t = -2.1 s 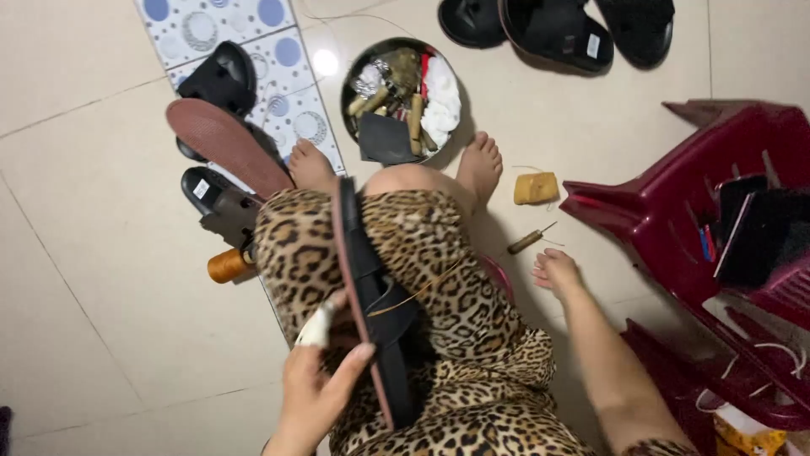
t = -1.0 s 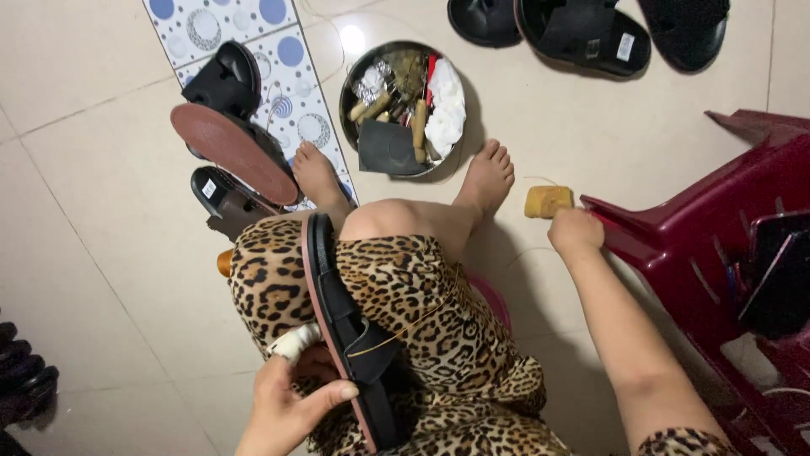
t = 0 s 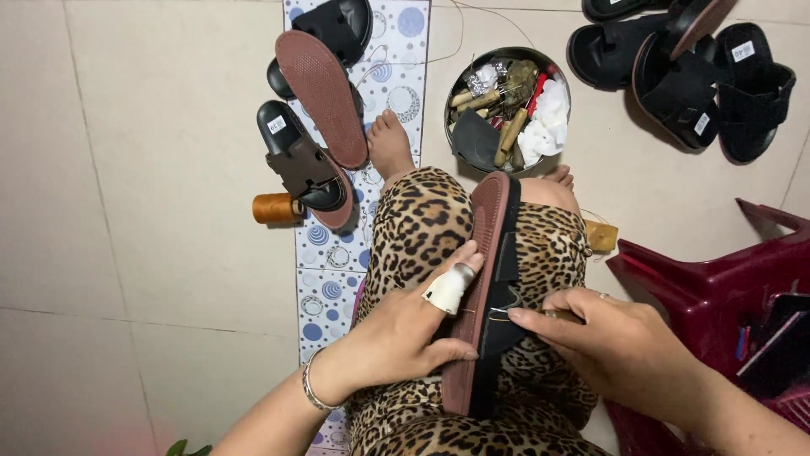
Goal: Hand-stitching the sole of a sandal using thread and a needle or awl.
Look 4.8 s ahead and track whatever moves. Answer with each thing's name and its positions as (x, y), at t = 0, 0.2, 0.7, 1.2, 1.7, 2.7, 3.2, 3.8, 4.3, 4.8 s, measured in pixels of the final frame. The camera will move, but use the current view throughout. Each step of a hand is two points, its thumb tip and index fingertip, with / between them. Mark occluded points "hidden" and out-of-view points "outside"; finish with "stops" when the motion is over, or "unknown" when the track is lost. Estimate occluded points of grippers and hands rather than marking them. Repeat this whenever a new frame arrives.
black sandal with reddish-brown sole: (486, 296) (486, 294) (488, 292) (495, 288) (495, 291) (492, 336) (498, 314) (498, 314) (502, 311) (506, 309)
wooden-handled stitching awl: (554, 317) (553, 315) (533, 313) (544, 313) (590, 330) (598, 370) (601, 390) (688, 306) (571, 347) (562, 334)
orange stitching thread: (501, 319) (501, 319) (510, 318) (519, 317) (526, 316) (522, 280) (529, 363) (523, 328) (547, 308) (507, 324)
left hand: (478, 356)/(478, 252) (478, 353)/(480, 245) (486, 355)/(470, 254) (472, 327)/(484, 309) (498, 369)/(477, 273) (483, 402)/(463, 306) (521, 324)/(508, 333) (318, 168)/(313, 172) (496, 361)/(509, 267) (465, 380)/(485, 365)
right hand: (555, 338)/(517, 310) (556, 332)/(515, 313) (507, 317)/(509, 309) (529, 320)/(513, 296) (561, 338)/(549, 328) outside (557, 395)/(553, 381) (673, 285)/(704, 235) (569, 367)/(529, 336) (537, 339)/(553, 306)

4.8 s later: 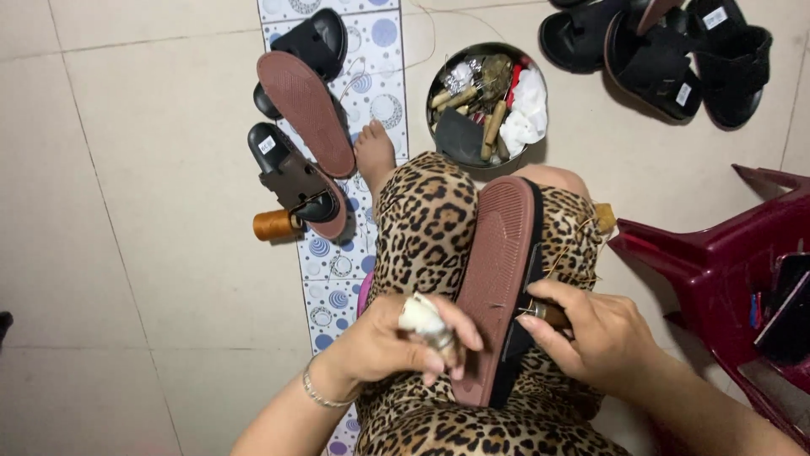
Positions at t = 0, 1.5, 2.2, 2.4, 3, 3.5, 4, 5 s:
wooden-handled stitching awl: (548, 314) hidden (652, 272) (591, 306) (533, 297) (548, 301) (564, 306) (537, 298)
orange stitching thread: (487, 308) (536, 311) (514, 313) (497, 317) (497, 317) (544, 287) (505, 306) (491, 292)
left hand: (446, 364)/(465, 348) (471, 347)/(497, 346) (308, 140)/(323, 162) (399, 232)/(386, 187) (495, 328)/(463, 236) (488, 314)/(503, 279) (488, 328)/(470, 246) (452, 335)/(465, 332)
right hand: (526, 323)/(538, 288) (754, 251)/(768, 224) (629, 242)/(633, 212) (563, 323)/(543, 279) (515, 305)/(519, 282) (630, 312)/(629, 289) (547, 316)/(514, 294) (518, 307)/(529, 271)

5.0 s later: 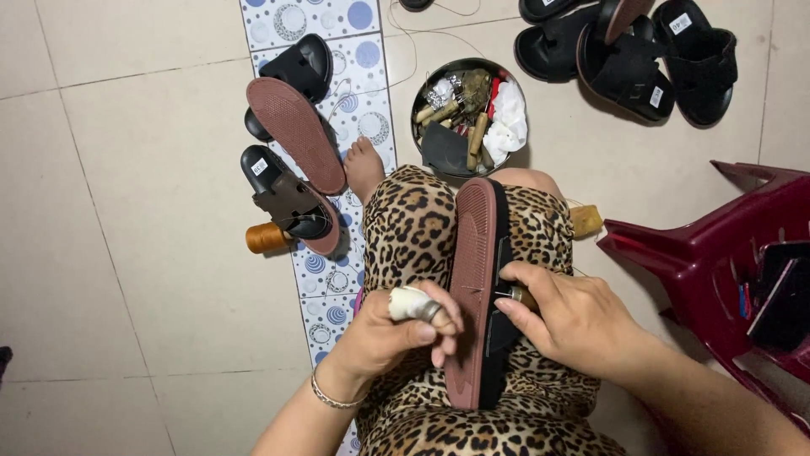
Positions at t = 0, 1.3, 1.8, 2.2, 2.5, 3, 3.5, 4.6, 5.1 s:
wooden-handled stitching awl: (521, 296) (572, 320) hidden hidden hidden (627, 278) (548, 300) (618, 301) (592, 297)
orange stitching thread: (473, 291) (501, 310) (500, 299) (518, 301) (505, 322) (496, 290) (459, 293) (519, 288) (504, 293)
left hand: (437, 334)/(449, 330) (423, 306)/(429, 284) (446, 317)/(451, 297) (435, 357)/(453, 357) (473, 233)/(454, 245) (296, 165)/(303, 189) (476, 323)/(471, 213) (450, 273)/(429, 244) (528, 314)/(515, 326)
right hand: (504, 307)/(512, 271) (538, 329)/(530, 331) (527, 295)/(527, 294) unknown

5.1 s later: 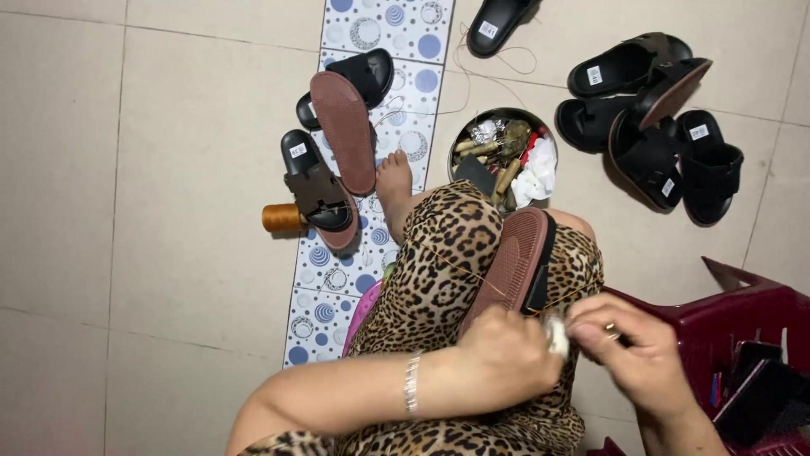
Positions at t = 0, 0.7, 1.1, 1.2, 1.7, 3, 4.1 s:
black sandal with reddish-brown sole: (509, 289) (509, 289) (509, 289) (509, 289) (502, 322) (503, 310) (503, 310)
wooden-handled stitching awl: (613, 333) (604, 328) (601, 330) (588, 332) hidden (573, 330) (551, 312)
orange stitching thread: (537, 312) (541, 319) (527, 319) (526, 323) (520, 310) (500, 276) (509, 296)
left hand: (548, 338)/(531, 348) (539, 395)/(492, 386) (544, 404)/(503, 393) (536, 399)/(511, 386) (476, 303)/(464, 306) (475, 257)/(481, 200) (488, 297)/(483, 294)
right hand: (578, 331)/(567, 333) (579, 324)/(567, 332) (573, 324)/(562, 326) (561, 339)/(548, 340) (735, 279)/(729, 269) (561, 339)/(545, 303) (529, 322)/(548, 278)

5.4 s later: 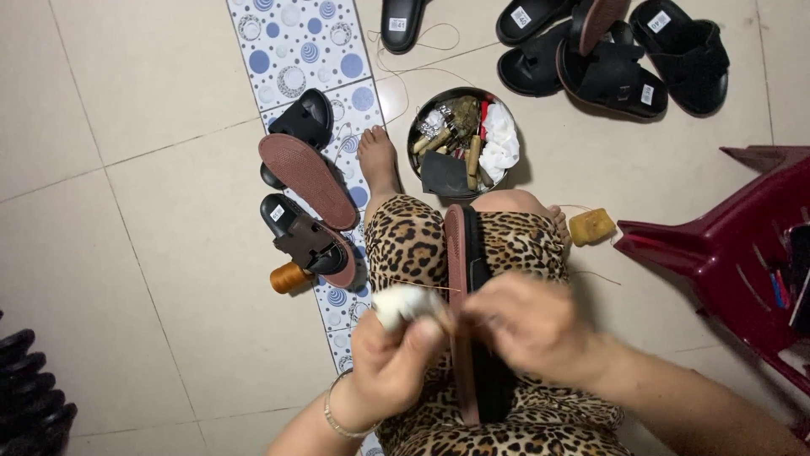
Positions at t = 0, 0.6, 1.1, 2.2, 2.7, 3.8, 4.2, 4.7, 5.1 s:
wooden-handled stitching awl: hidden hidden hidden (515, 284) (631, 281) hidden hidden hidden (530, 269)
orange stitching thread: (445, 290) (497, 317) (422, 247) (456, 284) (528, 288) (491, 293) (471, 258) (475, 273) (475, 273)
left hand: (438, 326)/(449, 335) (466, 257)/(453, 272) (351, 157)/(361, 179) (420, 319)/(423, 312) (441, 294)/(427, 299) (468, 256)/(464, 277) (389, 107)/(417, 110) (432, 266)/(428, 203) (464, 302)/(450, 206)
right hand: (489, 300)/(480, 298) (533, 347)/(520, 326) (563, 251)/(577, 287) (499, 302)/(488, 259) (600, 293)/(563, 253) (511, 303)/(507, 266) (525, 240)/(520, 288) (532, 287)/(498, 251) (535, 288)/(484, 263)

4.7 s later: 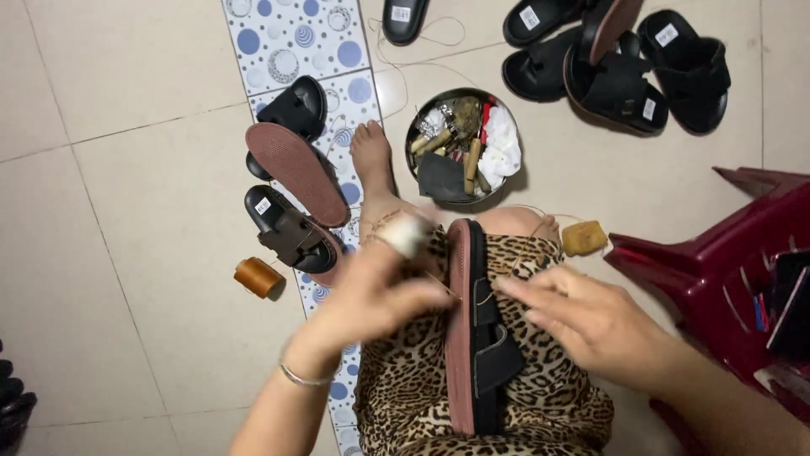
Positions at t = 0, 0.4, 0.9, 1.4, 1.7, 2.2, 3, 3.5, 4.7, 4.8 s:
black sandal with reddish-brown sole: (475, 328) (472, 326) (465, 331) (472, 335) (455, 342) (475, 336) (470, 323) (470, 323) (478, 319) (478, 338)
wooden-handled stitching awl: hidden (538, 294) (504, 288) (546, 297) (574, 304) (567, 307) (555, 313) hidden (565, 376) (631, 363)
orange stitching thread: (483, 298) (483, 298) (458, 293) (491, 290) (510, 289) (517, 276) (481, 295) (469, 277) (519, 306) (522, 308)
left hand: (441, 291)/(439, 222) (472, 329)/(461, 225) (448, 306)/(435, 268) (481, 315)/(491, 292) (462, 285)/(437, 231) (469, 305)/(442, 308) (431, 110)/(470, 123) (381, 99)/(421, 111) (488, 377)/(458, 359) (465, 368)/(447, 361)
right hand: (540, 313)/(507, 274) (541, 312)/(491, 285) (498, 297)/(489, 265) (595, 314)/(556, 270) (553, 308)/(541, 313) (612, 207)/(608, 210) (515, 313)/(499, 302) (564, 278)/(544, 319) (535, 361)/(541, 328) (591, 340)/(623, 284)

